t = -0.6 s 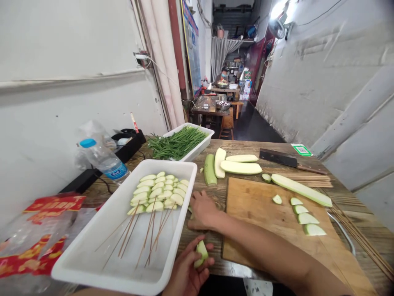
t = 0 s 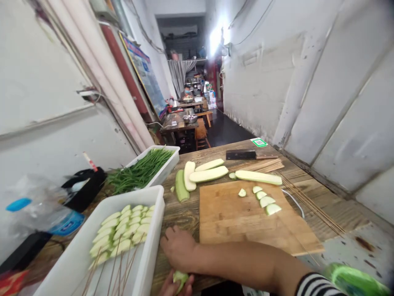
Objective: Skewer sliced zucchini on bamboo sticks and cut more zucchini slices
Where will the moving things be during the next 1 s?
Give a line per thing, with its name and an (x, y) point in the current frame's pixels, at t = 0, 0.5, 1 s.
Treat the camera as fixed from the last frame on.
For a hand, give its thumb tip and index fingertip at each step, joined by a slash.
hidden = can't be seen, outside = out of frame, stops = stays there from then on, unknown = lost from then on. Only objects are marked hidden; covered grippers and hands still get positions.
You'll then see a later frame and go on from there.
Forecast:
zucchini slice: (177, 277) (177, 277) (177, 268)
small pile of zucchini slices: hidden (185, 258) (176, 244)
right hand: (167, 253)/(167, 244) (180, 276)/(174, 256) (174, 246)/(173, 241)

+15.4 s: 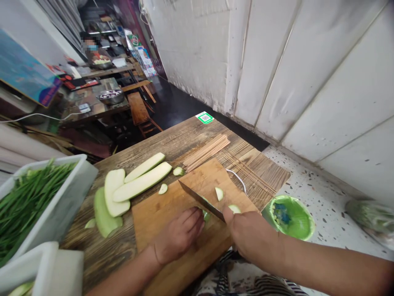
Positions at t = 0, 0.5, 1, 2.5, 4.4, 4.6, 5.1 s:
cleaver with dark blade: (203, 202) (205, 211) (201, 202) (199, 217) hidden (194, 209) (192, 223)
long zucchini half: (205, 216) (204, 217) (202, 217) (200, 225) (195, 230) (192, 230) (192, 234)
left hand: (201, 226)/(205, 218) (199, 228)/(204, 221) (200, 227)/(204, 221) (198, 234)/(202, 228) (191, 242)/(196, 234) (187, 248)/(192, 235) (179, 247)/(194, 235)
right hand: (238, 229)/(229, 220) (248, 247)/(231, 227) (238, 231)/(229, 221) (241, 244)/(228, 234) unknown

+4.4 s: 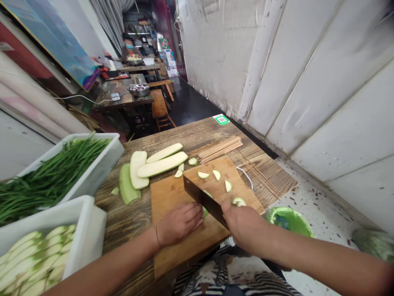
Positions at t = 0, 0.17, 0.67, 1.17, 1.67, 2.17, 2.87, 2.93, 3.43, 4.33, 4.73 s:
cleaver with dark blade: hidden (207, 194) (205, 204) (201, 204) (205, 195) (205, 197) (204, 202) (201, 200) (201, 201) (199, 202) (199, 207)
long zucchini half: (204, 212) (201, 212) (201, 216) (200, 215) (203, 211) (203, 211) (200, 214) (200, 214) (200, 215) (199, 215) (197, 217)
left hand: (200, 222)/(205, 215) (196, 226)/(202, 216) (189, 224)/(202, 217) (189, 224)/(201, 218) (191, 217)/(204, 209) (192, 219)/(203, 212) (194, 220)/(203, 214) (194, 220)/(202, 215) (192, 219)/(199, 213) stops

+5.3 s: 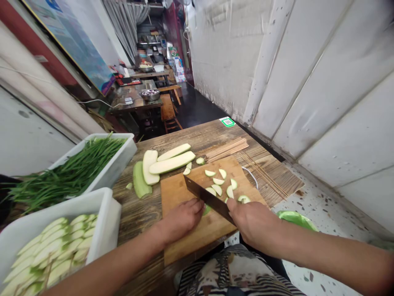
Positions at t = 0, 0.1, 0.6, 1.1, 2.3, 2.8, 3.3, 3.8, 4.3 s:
cleaver with dark blade: (208, 197) (208, 197) (206, 199) (206, 198) (203, 201) (205, 189) (202, 170) (212, 173) (224, 175)
left hand: (200, 214)/(207, 210) (199, 215)/(206, 210) (200, 214)/(205, 210) (198, 216)/(204, 212) (197, 219)/(202, 214) (201, 215)/(201, 211) (200, 192)/(199, 192) (254, 223)/(257, 210) (230, 185)/(232, 181)
right hand: (244, 222)/(231, 210) (244, 222)/(232, 210) (240, 216)/(227, 208) (245, 220)/(232, 213) (239, 219)/(227, 212) (227, 196)/(227, 195) (236, 182)/(233, 175) (247, 175)/(245, 176) (257, 178)/(257, 179)

